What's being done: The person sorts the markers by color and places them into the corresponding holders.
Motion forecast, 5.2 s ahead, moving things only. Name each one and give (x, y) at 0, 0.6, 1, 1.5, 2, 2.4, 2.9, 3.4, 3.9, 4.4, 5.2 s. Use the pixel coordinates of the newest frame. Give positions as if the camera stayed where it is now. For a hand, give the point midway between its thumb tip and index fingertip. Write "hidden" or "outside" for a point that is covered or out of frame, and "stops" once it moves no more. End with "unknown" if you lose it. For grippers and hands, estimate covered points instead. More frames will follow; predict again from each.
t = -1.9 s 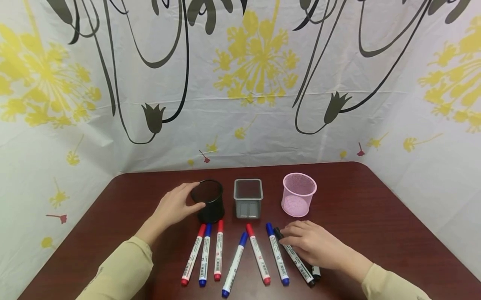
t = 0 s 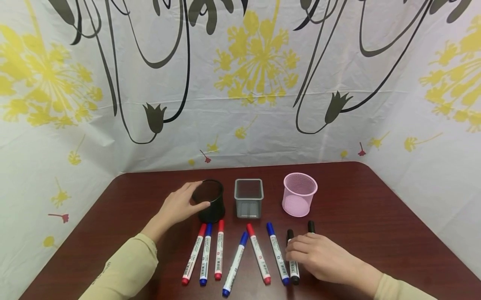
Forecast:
black-capped white marker: (292, 257) (283, 256) (273, 246) (260, 228) (252, 198) (244, 189) (236, 179) (229, 171) (218, 162) (212, 161) (208, 165)
right hand: (295, 257) (287, 255) (275, 249) (264, 232) (258, 205) (249, 189) (241, 178) (234, 168) (226, 159) (219, 158) (214, 162)

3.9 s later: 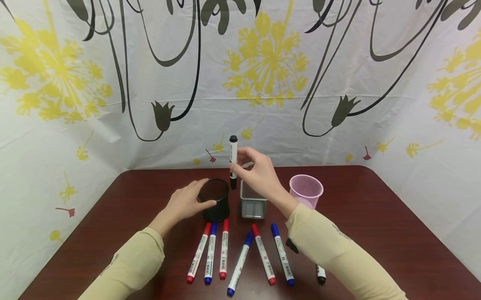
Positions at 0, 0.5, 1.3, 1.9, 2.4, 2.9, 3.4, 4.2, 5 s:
black-capped white marker: (233, 163) (226, 161) (221, 165) (222, 175) (222, 194) (224, 196) (219, 194) stops
black-capped white marker: (321, 272) (321, 272) (321, 272) (321, 272) (321, 272) (321, 272) (321, 272) (321, 272) (325, 257)
right hand: (235, 160) (229, 158) (223, 162) (223, 174) (223, 180) (225, 181) (242, 175) (291, 230) (327, 261)

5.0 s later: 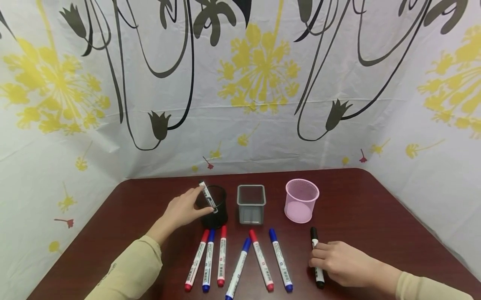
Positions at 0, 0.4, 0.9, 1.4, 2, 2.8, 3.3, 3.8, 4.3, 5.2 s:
black-capped white marker: (317, 257) (316, 257) (317, 258) (317, 255) (316, 258) (306, 261) (291, 258) (277, 253) (262, 249) (240, 224)
right hand: (323, 264) (321, 268) (323, 269) (318, 265) (318, 262) (305, 264) (293, 259) (279, 251) (265, 244) (247, 219)

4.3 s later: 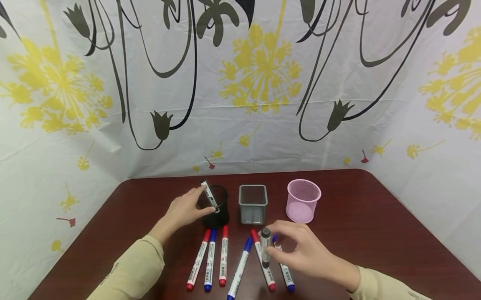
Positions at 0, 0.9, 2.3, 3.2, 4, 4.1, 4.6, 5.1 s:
black-capped white marker: (266, 247) (245, 224) (228, 186) (215, 169) (211, 170) (211, 171) (212, 176) (212, 187)
right hand: (268, 244) (250, 219) (230, 175) (217, 158) (213, 160) (213, 160) (212, 166) (213, 178)

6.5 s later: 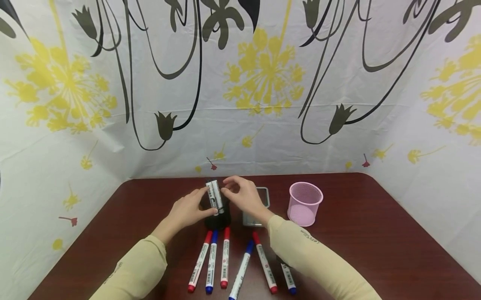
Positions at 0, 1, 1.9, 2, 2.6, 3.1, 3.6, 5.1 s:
left hand: (217, 199) (217, 199) (217, 199) (217, 200) (219, 206) (223, 249) (222, 264) (230, 275)
right hand: (227, 186) (265, 185) (264, 195) stops

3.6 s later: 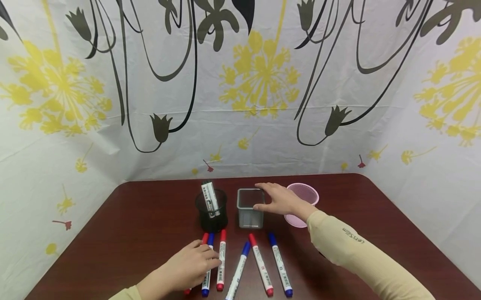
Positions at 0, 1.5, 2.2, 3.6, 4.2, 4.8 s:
blue-capped white marker: (208, 266) (215, 269) (234, 281) (244, 240) (241, 216) (238, 200)
left hand: (218, 267) (226, 277) (242, 281) (253, 233) (249, 208) (246, 191)

